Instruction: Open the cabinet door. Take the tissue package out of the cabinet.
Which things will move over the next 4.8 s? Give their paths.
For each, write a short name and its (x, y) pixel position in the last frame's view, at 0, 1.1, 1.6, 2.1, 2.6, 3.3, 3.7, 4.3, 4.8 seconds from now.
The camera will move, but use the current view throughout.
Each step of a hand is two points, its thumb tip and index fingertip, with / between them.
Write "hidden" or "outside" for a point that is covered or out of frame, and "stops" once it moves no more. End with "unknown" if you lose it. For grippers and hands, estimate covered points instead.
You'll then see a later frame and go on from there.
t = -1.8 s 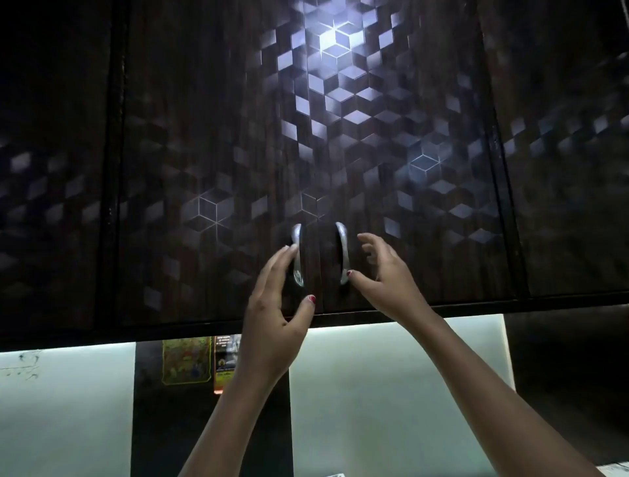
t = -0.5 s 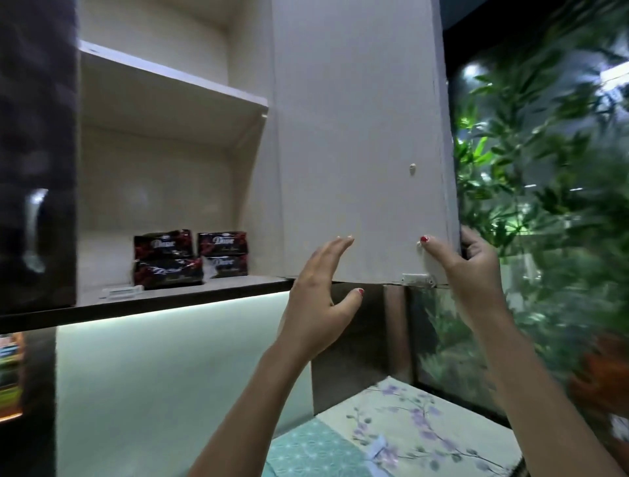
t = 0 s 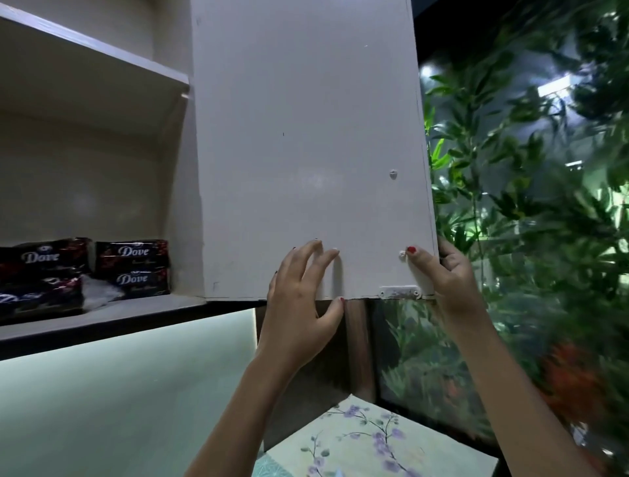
dark patterned cabinet door with white inside: (313, 148) outside outside outside outside outside outside outside hidden
black and clear Dove plastic tissue wrapper: (47, 298) (47, 298) (47, 298) (47, 298) (47, 298) (47, 298) (31, 300) outside outside
left hand: (341, 297)/(337, 248) outside unknown
right hand: (405, 249)/(407, 233) outside unknown

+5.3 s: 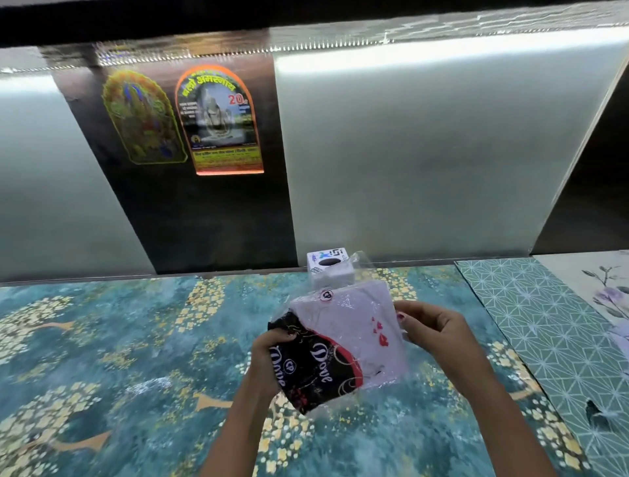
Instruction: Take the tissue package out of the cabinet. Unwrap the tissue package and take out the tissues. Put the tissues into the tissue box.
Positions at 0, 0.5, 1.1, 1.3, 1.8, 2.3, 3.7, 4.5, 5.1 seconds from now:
black and clear Dove plastic tissue wrapper: (336, 344) (359, 307) (366, 329) (349, 341) (305, 342) (262, 323) stops
stack of white tissues: (354, 334) (367, 309) (378, 336) (392, 341) (413, 337) (406, 320) (421, 312) stops
white printed tissue box with oval slot: (330, 268) (330, 268) (330, 268) (330, 268) (330, 268) (330, 268) (371, 318) (354, 339) (345, 342)
square tissue box base with four black feet: hidden hidden hidden hidden hidden hidden (391, 326) (482, 345) (464, 353)
left hand: (304, 351)/(317, 341) (329, 308)/(333, 309) (344, 318)/(347, 319) (328, 323)/(330, 319) (285, 333)/(277, 341) (310, 300)/(293, 279) (374, 337)/(371, 314) (332, 346)/(343, 346) (308, 343)/(307, 334)
right hand: (398, 320)/(390, 306) (393, 293)/(386, 285) (377, 334)/(378, 311) (396, 327)/(399, 323) (416, 323)/(425, 322) (411, 312)/(415, 312) (392, 331)/(386, 286) (509, 336)/(482, 331) (472, 342)/(489, 329)

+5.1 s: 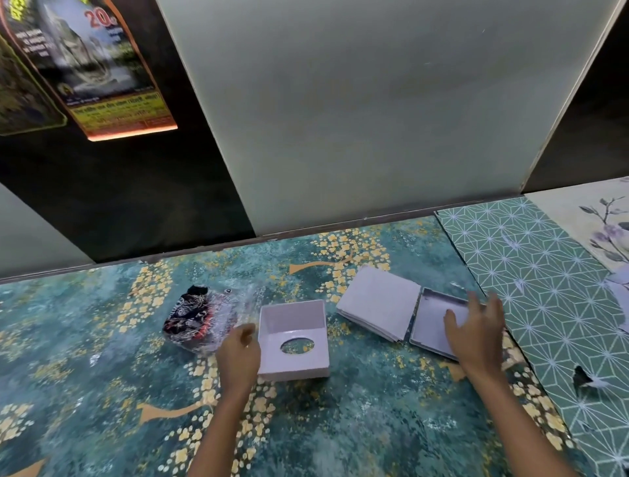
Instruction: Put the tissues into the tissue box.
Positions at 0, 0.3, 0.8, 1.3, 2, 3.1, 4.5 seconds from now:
stack of white tissues: (378, 302) (381, 297) (378, 298) (334, 289) (284, 328) (289, 342) hidden
white printed tissue box with oval slot: (293, 340) (291, 343) (291, 343) (291, 343) (291, 343) (291, 343) (290, 371)
square tissue box base with four black feet: (440, 324) (455, 327) (455, 327) (455, 327) (455, 327) (455, 327) (300, 329)
left hand: (256, 339)/(257, 326) (347, 290)/(339, 274) (376, 294)/(348, 293) (320, 296)/(316, 295) (272, 314)/(247, 299) (278, 360)/(285, 329) (262, 336)/(266, 327)
right hand: (448, 314)/(469, 297) (394, 309)/(414, 293) (382, 314)/(404, 300) (356, 290)/(351, 292) (310, 323)/(328, 290) (309, 349)/(305, 331) (325, 301)/(324, 319)

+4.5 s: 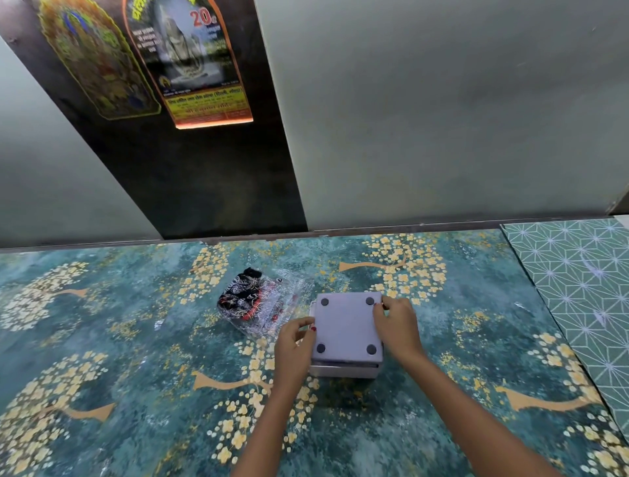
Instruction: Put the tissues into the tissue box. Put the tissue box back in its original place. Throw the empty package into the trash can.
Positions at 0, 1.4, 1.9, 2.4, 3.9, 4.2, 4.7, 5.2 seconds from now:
black and clear Dove plastic tissue wrapper: (258, 301) (258, 301) (258, 301) (258, 301) (258, 301) (258, 301) (273, 310) (355, 407)
white printed tissue box with oval slot: (345, 366) (340, 369) (338, 318) (366, 297) (340, 234) stops
square tissue box base with four black feet: (347, 328) (341, 338) (339, 326) (359, 309) hidden hidden hidden hidden
left hand: (312, 328)/(317, 319) (319, 311)/(307, 300) (297, 288)/(323, 304) (336, 289)/(335, 278) (330, 239)/(330, 238) (327, 247)/(302, 235) (251, 324)/(256, 325) (327, 399)/(340, 376)
right hand: (377, 303)/(374, 321) (365, 316)/(364, 292) (374, 294)/(376, 283) (390, 269)/(364, 291) (344, 262)/(355, 235) (347, 262)/(349, 232) (332, 346)/(331, 314) (346, 404)/(335, 399)

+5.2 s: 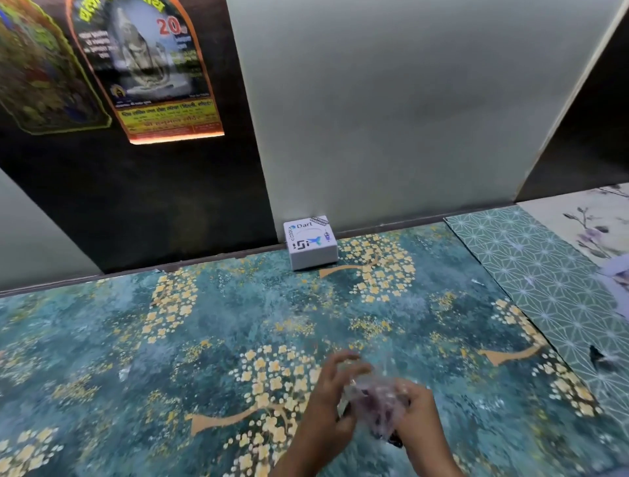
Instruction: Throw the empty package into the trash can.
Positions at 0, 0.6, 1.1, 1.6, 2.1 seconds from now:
black and clear Dove plastic tissue wrapper: (376, 403) outside outside outside outside
left hand: (362, 401)/(374, 373) outside unknown
right hand: (375, 401)/(369, 397) outside unknown

